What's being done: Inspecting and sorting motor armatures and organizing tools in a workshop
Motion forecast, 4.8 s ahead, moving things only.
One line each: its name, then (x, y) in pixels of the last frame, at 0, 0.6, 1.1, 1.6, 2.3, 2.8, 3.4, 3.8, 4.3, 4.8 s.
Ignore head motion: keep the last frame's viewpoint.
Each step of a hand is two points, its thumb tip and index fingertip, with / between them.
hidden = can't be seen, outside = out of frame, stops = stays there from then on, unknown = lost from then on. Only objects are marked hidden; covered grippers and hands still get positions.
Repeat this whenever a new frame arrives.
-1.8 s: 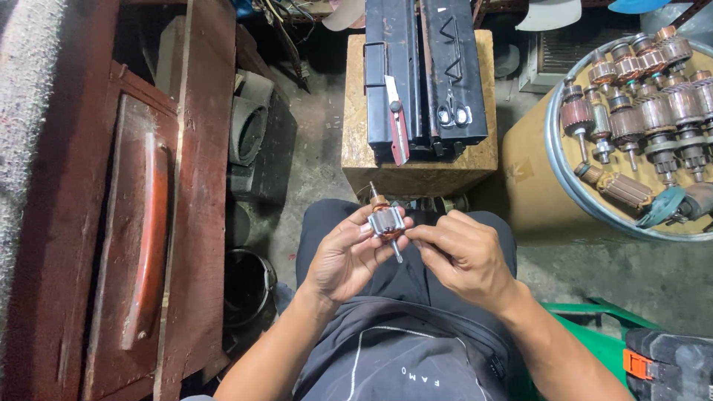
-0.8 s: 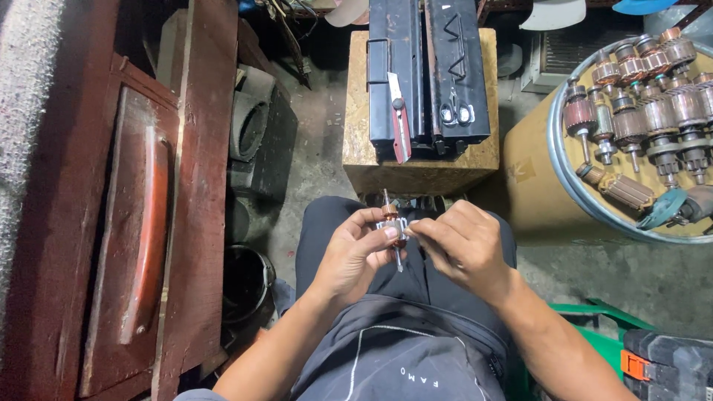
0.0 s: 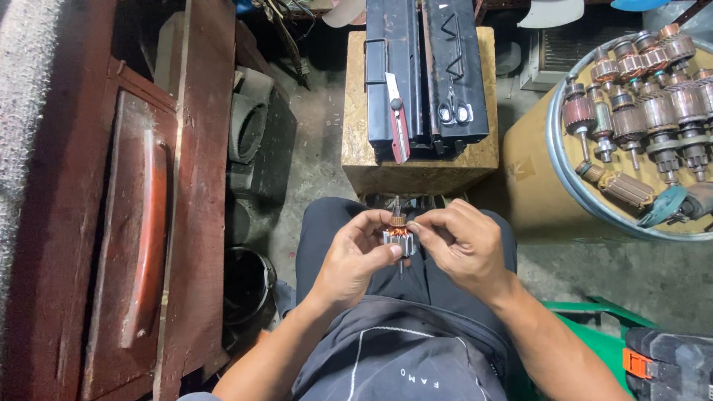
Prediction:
small copper-wound motor armature: (399, 242) (403, 243) (408, 252) (416, 260) (416, 237) (426, 239) (436, 239) stops
left hand: (410, 249)/(399, 217) (398, 251)/(400, 217) (395, 253)/(408, 222) (406, 265)/(416, 235) (396, 237)/(403, 222) (399, 229)/(402, 226) (397, 232)/(401, 235) (399, 234)/(401, 230) (404, 239)/(406, 242) (405, 236)/(407, 241)
right hand: (416, 221)/(416, 222) (424, 222)/(427, 224) (413, 224)/(415, 222) (404, 228)/(404, 223) (408, 258)/(409, 224) (430, 244)/(413, 234) (445, 247)/(423, 230) (431, 255)/(426, 226) (421, 261)/(434, 223) (420, 262)/(432, 223)

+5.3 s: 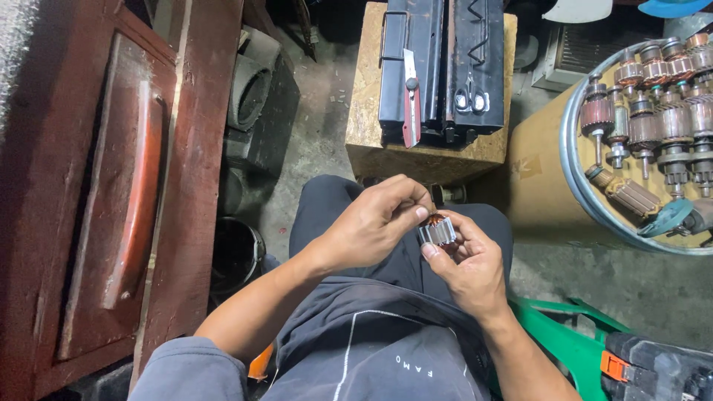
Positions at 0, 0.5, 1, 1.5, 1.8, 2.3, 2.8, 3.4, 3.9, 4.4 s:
small copper-wound motor armature: (437, 231) (436, 230) (436, 230) (437, 230) (437, 229) (437, 229) (437, 229) (437, 229) (440, 224) (455, 195)
left hand: (423, 212)/(426, 212) (428, 205)/(431, 203) (429, 205)/(430, 202) (424, 201)/(428, 201) (432, 205)/(433, 203) (430, 200)/(430, 199) (434, 202)/(435, 200) (429, 200)/(432, 200) (438, 210)/(439, 209) (436, 275)/(438, 241)
right hand: (426, 248)/(437, 215) (427, 245)/(431, 215) (429, 245)/(429, 218) (433, 244)/(430, 218) (431, 244)/(430, 217) (432, 244)/(430, 217) (432, 243)/(429, 218) (433, 243)/(429, 218) (429, 238)/(432, 209) (448, 212)/(455, 172)

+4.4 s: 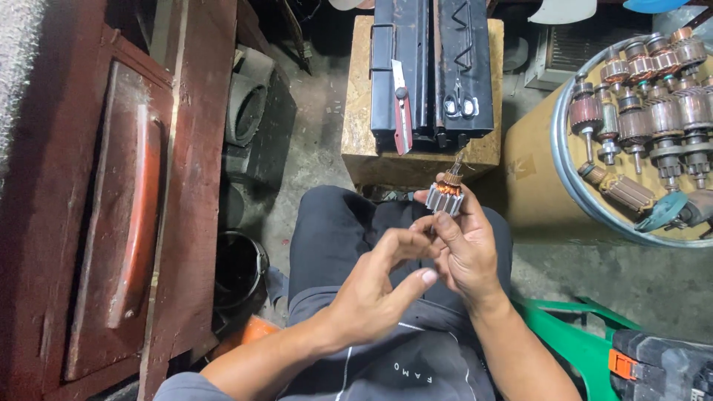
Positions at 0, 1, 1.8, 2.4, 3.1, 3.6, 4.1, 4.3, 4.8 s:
small copper-wound motor armature: (444, 199) (413, 224) (406, 230) (409, 232) (410, 233) (409, 234) (408, 230) (409, 232) (410, 236)
left hand: (427, 279)/(428, 245) (407, 237)/(413, 197) (401, 233)/(397, 210) (404, 224)/(404, 213) (405, 224)/(406, 214) (403, 222)/(406, 214) (401, 221)/(402, 212) (404, 224)/(403, 214) (405, 226)/(404, 218)
right hand: (438, 216)/(444, 177) (414, 247)/(415, 206) (432, 244)/(431, 212) (441, 226)/(438, 220) (445, 212)/(441, 211) (443, 211)/(439, 208) (444, 216)/(440, 211) (445, 214)/(441, 209) (443, 205)/(440, 202)

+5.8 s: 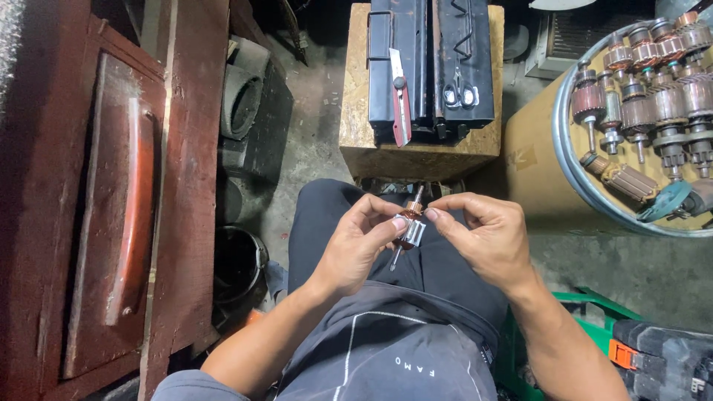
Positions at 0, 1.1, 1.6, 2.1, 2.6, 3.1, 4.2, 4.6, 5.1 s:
small copper-wound motor armature: (409, 229) (408, 231) (405, 232) (402, 230) (404, 233) (407, 235) (414, 242) (403, 225) (397, 220)
left hand: (406, 225)/(402, 215) (404, 222)/(403, 214) (404, 219)/(404, 210) (404, 215)/(405, 208) (402, 217)/(405, 212) (403, 219)/(408, 215) (419, 231)/(418, 220) (412, 228)/(402, 208) (402, 226)/(391, 205)
right hand: (432, 214)/(430, 211) (434, 221)/(435, 222) (435, 224)/(432, 222) (439, 228)/(430, 224) (453, 231)/(431, 222) (452, 224)/(426, 225) (449, 206)/(427, 209) (431, 221)/(421, 219) (432, 231)/(416, 217)

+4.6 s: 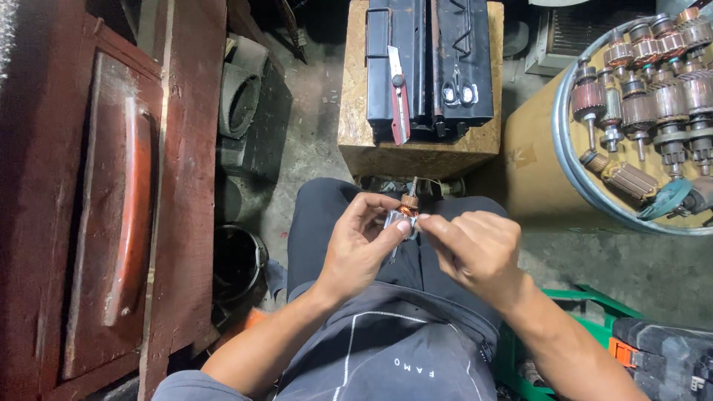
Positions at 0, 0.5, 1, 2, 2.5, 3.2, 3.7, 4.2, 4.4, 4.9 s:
small copper-wound motor armature: (402, 224) (395, 219) (394, 225) (403, 233) (397, 250) (394, 234) (398, 252) (394, 211) (412, 196) (477, 187)
left hand: (411, 227)/(401, 206) (401, 225)/(390, 204) (406, 231)/(396, 208) (391, 225)/(398, 208) (402, 248)/(409, 234) (399, 239)/(406, 220) (407, 254)/(416, 240) (382, 197)/(392, 183) (397, 182)/(409, 164) (466, 169)/(479, 146)
right hand: (430, 220)/(420, 218) (431, 230)/(415, 216) (452, 234)/(419, 219) (458, 226)/(439, 222) (445, 213)/(439, 210) (431, 230)/(426, 231) (433, 219)/(426, 220) (434, 213)/(425, 202) (438, 201)/(437, 185) (475, 188)/(498, 162)

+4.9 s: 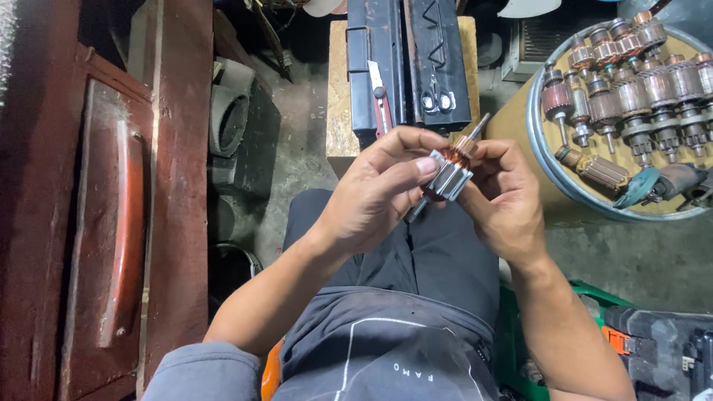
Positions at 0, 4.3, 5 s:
small copper-wound motor armature: (449, 178) outside outside
left hand: (433, 160)/(445, 140) outside outside
right hand: (450, 181)/(469, 156) outside outside

